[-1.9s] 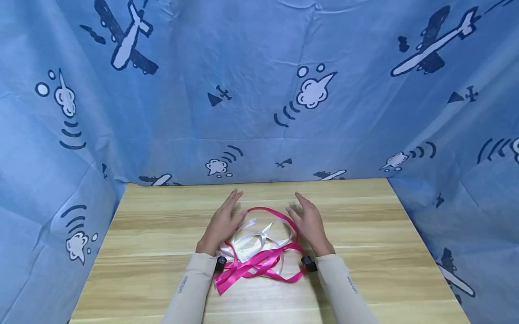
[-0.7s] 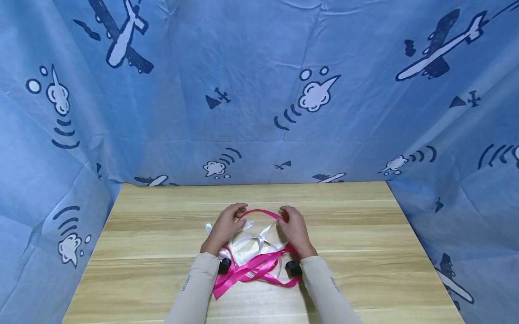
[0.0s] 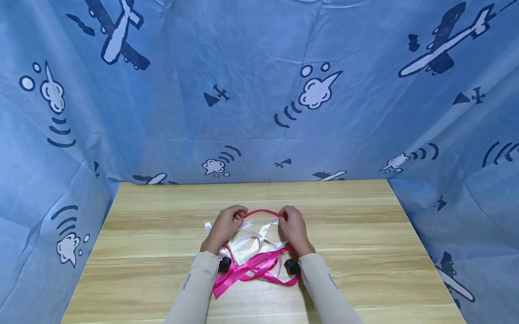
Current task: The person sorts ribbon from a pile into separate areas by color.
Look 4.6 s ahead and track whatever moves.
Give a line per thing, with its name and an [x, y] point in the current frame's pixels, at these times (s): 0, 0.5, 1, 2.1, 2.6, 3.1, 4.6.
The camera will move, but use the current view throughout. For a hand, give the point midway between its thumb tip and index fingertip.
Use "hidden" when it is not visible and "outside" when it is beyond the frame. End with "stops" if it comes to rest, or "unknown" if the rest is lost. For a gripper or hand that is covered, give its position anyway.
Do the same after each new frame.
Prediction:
left hand: [254, 215] [253, 217] [252, 215] [233, 210] [220, 209] [206, 208] [173, 206]
right hand: [289, 217] [291, 217] [294, 214] [307, 209] [320, 208] [330, 208] [355, 207]

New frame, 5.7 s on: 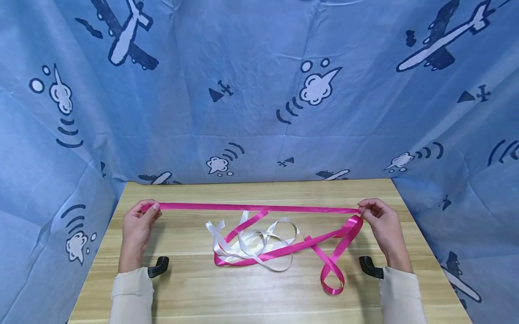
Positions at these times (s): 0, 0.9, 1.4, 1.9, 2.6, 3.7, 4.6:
pink satin ribbon: [259, 208] [259, 205] [261, 202] [262, 195] [262, 187] stops
left hand: [168, 203] [168, 202] [173, 200] [181, 193] [192, 185] [198, 184] [197, 184]
right hand: [367, 207] [371, 204] [373, 199] [367, 192] [358, 184] [349, 183] [350, 182]

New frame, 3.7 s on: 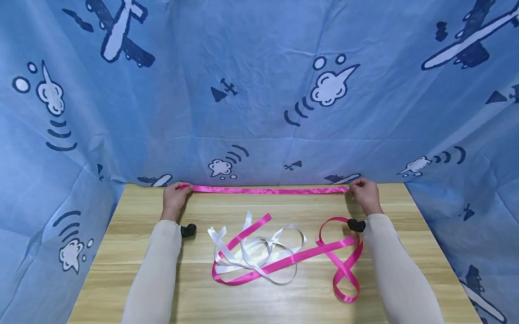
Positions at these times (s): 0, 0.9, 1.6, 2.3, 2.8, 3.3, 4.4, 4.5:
left hand: [200, 186] [199, 186] [199, 188] [187, 193] [186, 200] [189, 214] [208, 228] [213, 228]
right hand: [359, 186] [361, 186] [367, 188] [375, 195] [381, 207] [385, 223] [386, 240] [385, 241]

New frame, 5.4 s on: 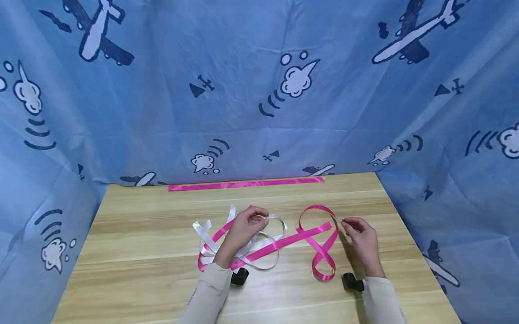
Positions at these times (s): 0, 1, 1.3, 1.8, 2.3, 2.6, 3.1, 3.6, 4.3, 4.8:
pink satin ribbon: [325, 247] [325, 247] [323, 243] [323, 245] [324, 247] [326, 246] [332, 245] [340, 239] [340, 231] [333, 220]
left hand: [277, 218] [319, 210] [321, 209] [323, 210] [321, 213] [323, 215] [325, 216] [328, 211] [323, 201] [305, 201]
right hand: [352, 220] [344, 217] [341, 216] [341, 216] [345, 219] [347, 219] [354, 219] [362, 214] [356, 206] [343, 205]

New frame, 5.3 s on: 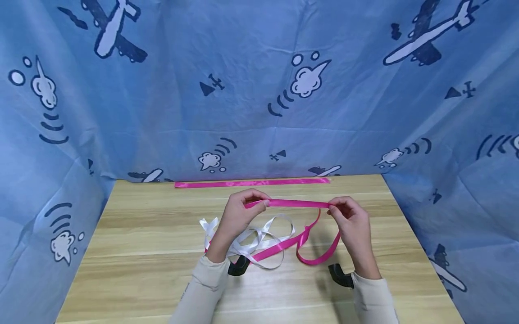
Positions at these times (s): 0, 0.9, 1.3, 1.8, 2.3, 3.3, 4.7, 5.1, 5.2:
pink satin ribbon: [317, 205] [292, 200] [280, 199] [268, 199] [255, 200] [250, 199] [250, 194] [251, 190] [251, 190]
left hand: [277, 201] [228, 197] [211, 196] [186, 197] [165, 198] [151, 199] [152, 196] [163, 191] [164, 191]
right hand: [338, 204] [334, 199] [337, 198] [341, 198] [347, 197] [361, 194] [362, 187] [354, 184] [352, 183]

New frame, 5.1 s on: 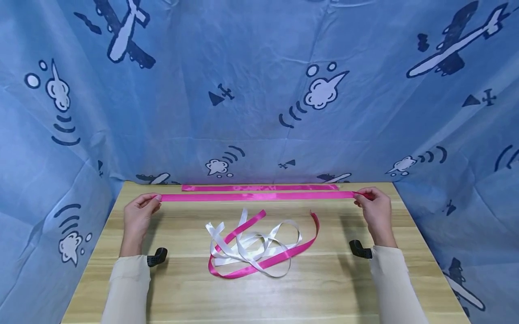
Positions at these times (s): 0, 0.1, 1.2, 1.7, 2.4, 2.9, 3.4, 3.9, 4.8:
left hand: [170, 194] [172, 194] [190, 193] [191, 192] [192, 193] [193, 192] [187, 193] [183, 197] [250, 230]
right hand: [364, 193] [363, 192] [355, 195] [353, 195] [351, 192] [352, 193] [360, 194] [366, 198] [329, 219]

